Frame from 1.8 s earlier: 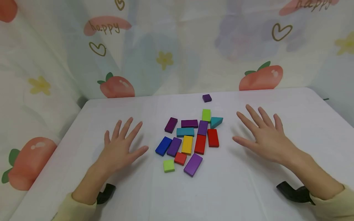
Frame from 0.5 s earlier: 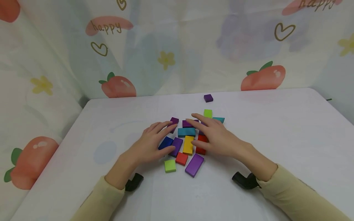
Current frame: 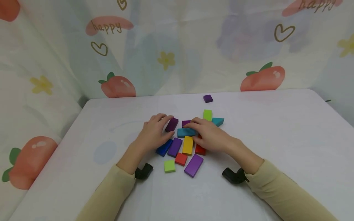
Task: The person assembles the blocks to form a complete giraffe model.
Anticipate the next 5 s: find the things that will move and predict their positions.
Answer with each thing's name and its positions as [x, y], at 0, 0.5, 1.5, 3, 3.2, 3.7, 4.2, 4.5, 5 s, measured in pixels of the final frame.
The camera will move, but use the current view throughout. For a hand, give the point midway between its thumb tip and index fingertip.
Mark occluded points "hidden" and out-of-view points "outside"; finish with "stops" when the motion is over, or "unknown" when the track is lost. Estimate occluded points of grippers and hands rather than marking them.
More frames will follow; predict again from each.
dark purple rectangular block: [172, 125] [172, 124] [174, 132] [181, 150] [181, 149] [182, 149] [182, 150] [182, 151] [184, 153]
teal rectangular block: [186, 133] [186, 132] [193, 127] [180, 140] [182, 141] [182, 140] [182, 140] [182, 141] [182, 143]
yellow rectangular block: [188, 145] [188, 145] [188, 145] [188, 145] [188, 145] [188, 145] [195, 164] [199, 162] [203, 154]
left hand: [180, 125] [178, 125] [177, 134] [183, 151] [184, 150] [186, 150] [185, 150] [185, 151] [185, 154]
right hand: [195, 132] [196, 134] [202, 129] [190, 140] [191, 140] [194, 140] [201, 162] [204, 160] [211, 153]

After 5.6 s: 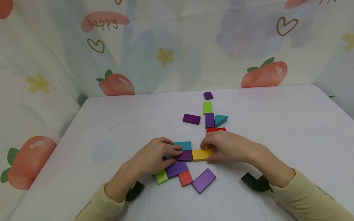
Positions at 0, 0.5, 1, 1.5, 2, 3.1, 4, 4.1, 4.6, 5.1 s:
red rectangular block: [210, 130] [210, 130] [210, 130] [214, 139] [213, 139] [200, 146] [199, 144] stops
right hand: [211, 157] [210, 158] [210, 150] [218, 138] [218, 138] [208, 153] [208, 150] [207, 150] [207, 175] [211, 188]

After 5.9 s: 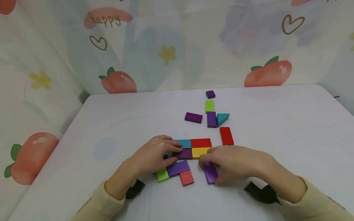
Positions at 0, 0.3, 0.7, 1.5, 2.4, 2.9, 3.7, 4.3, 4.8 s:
right hand: [214, 179] [214, 173] [211, 162] [208, 153] [212, 161] stops

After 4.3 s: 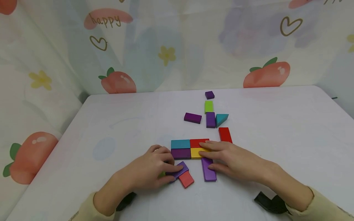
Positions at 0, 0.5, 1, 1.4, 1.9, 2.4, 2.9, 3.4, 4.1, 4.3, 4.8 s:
lime green square block: [161, 175] [161, 175] [161, 175] [161, 175] [161, 175] [161, 175] [158, 177] [156, 188] [174, 189] stops
left hand: [185, 174] [179, 175] [180, 175] [181, 174] [182, 174] [183, 174] [172, 178] [163, 188] [179, 192] stops

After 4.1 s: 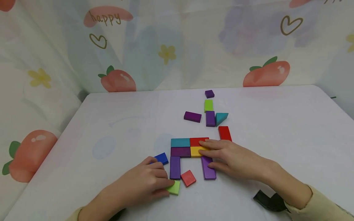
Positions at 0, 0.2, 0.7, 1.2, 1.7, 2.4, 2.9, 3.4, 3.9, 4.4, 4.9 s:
red square block: [188, 178] [188, 178] [188, 178] [188, 178] [188, 178] [188, 178] [188, 178] [189, 180] [189, 180] [202, 179] [211, 192]
left hand: [179, 191] [181, 190] [180, 190] [180, 189] [180, 190] [183, 173] [187, 164] stops

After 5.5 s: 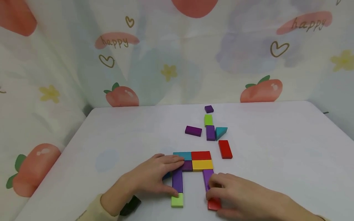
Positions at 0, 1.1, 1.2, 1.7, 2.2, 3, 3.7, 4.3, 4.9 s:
red rectangular block: [225, 149] [225, 149] [225, 149] [225, 149] [225, 149] [225, 149] [220, 151] [219, 153] [219, 154]
right hand: [216, 206] [214, 205] [214, 205] [214, 204] [218, 170] [226, 151] [226, 151] [222, 154] [217, 146]

